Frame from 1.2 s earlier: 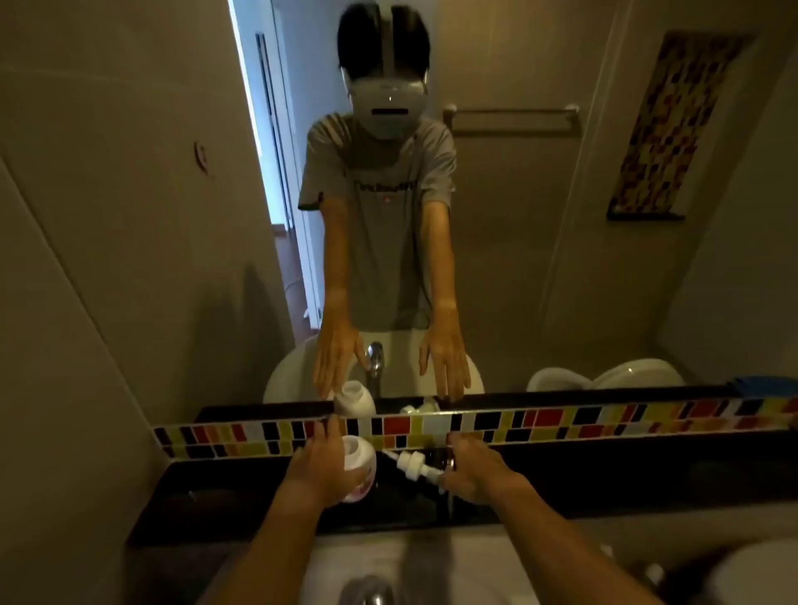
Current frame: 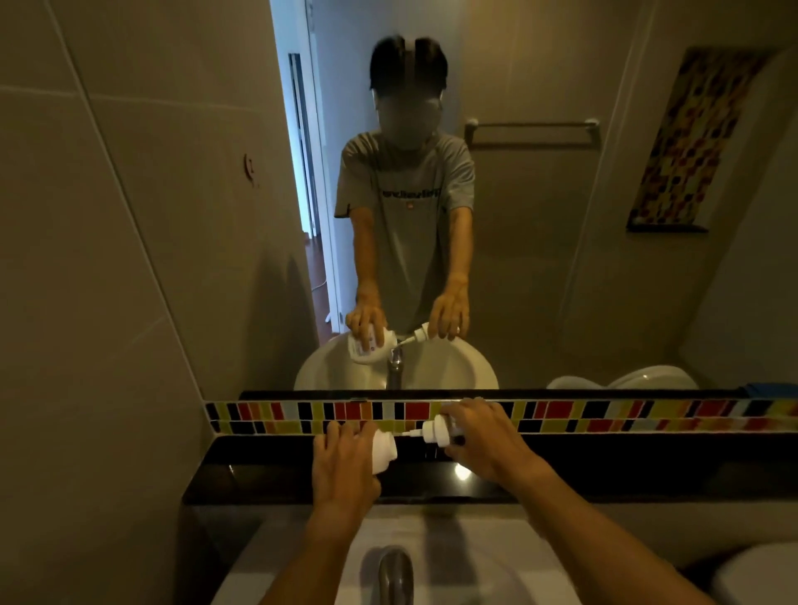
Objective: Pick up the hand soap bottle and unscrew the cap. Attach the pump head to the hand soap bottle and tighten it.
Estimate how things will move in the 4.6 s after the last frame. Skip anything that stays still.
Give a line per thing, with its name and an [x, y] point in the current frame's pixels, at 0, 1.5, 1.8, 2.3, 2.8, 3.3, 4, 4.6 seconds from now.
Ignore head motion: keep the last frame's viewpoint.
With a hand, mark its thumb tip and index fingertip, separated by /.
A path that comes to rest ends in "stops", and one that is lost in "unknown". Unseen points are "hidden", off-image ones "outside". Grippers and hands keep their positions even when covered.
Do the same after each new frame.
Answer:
white hand soap bottle with pink label: [364, 452] [434, 450] [424, 444] [439, 449] [437, 450] [434, 447] [435, 439] [432, 436]
white pump head: [441, 430] [439, 372] [449, 373] [454, 375] [448, 376] [448, 375] [447, 365] [456, 369]
left hand: [380, 474]/[376, 424] [446, 433]/[434, 409] [452, 435]/[424, 400] [452, 434]/[435, 408] [456, 438]/[434, 412] [459, 434]/[431, 406] [456, 423]/[426, 395] [461, 426]/[429, 394]
right hand: [444, 447]/[440, 408] [429, 394]/[424, 391] [424, 385]/[440, 384] [426, 390]/[440, 389] [434, 387]/[431, 392] [433, 390]/[429, 391] [441, 383]/[428, 381] [425, 382]/[437, 379]

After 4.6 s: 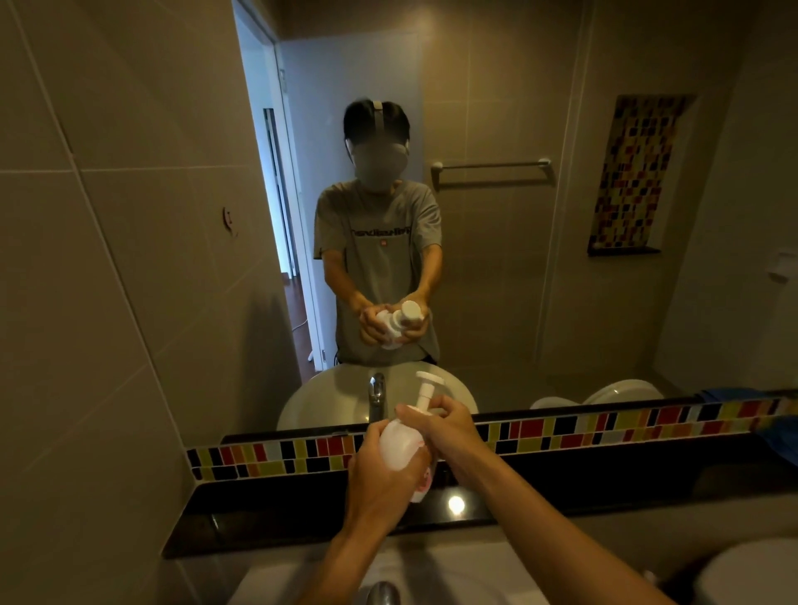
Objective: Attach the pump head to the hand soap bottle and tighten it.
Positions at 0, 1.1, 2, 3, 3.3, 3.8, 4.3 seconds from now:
white hand soap bottle with pink label: [405, 459] [413, 452] [410, 445] [422, 451] [425, 451] [425, 454] [422, 460]
white pump head: [425, 394] [427, 381] [423, 370] [424, 378] [427, 379] [424, 383] [421, 390]
left hand: [432, 446]/[402, 420] [416, 427]/[424, 428] [393, 413]/[418, 413] [425, 431]/[421, 416] [435, 432]/[421, 417] [432, 429]/[414, 419] [429, 437]/[413, 424]
right hand: [396, 408]/[409, 406] [409, 399]/[398, 400] [439, 346]/[408, 350] [418, 356]/[406, 350] [416, 355]/[410, 356] [411, 359]/[407, 360] [407, 368]/[403, 366]

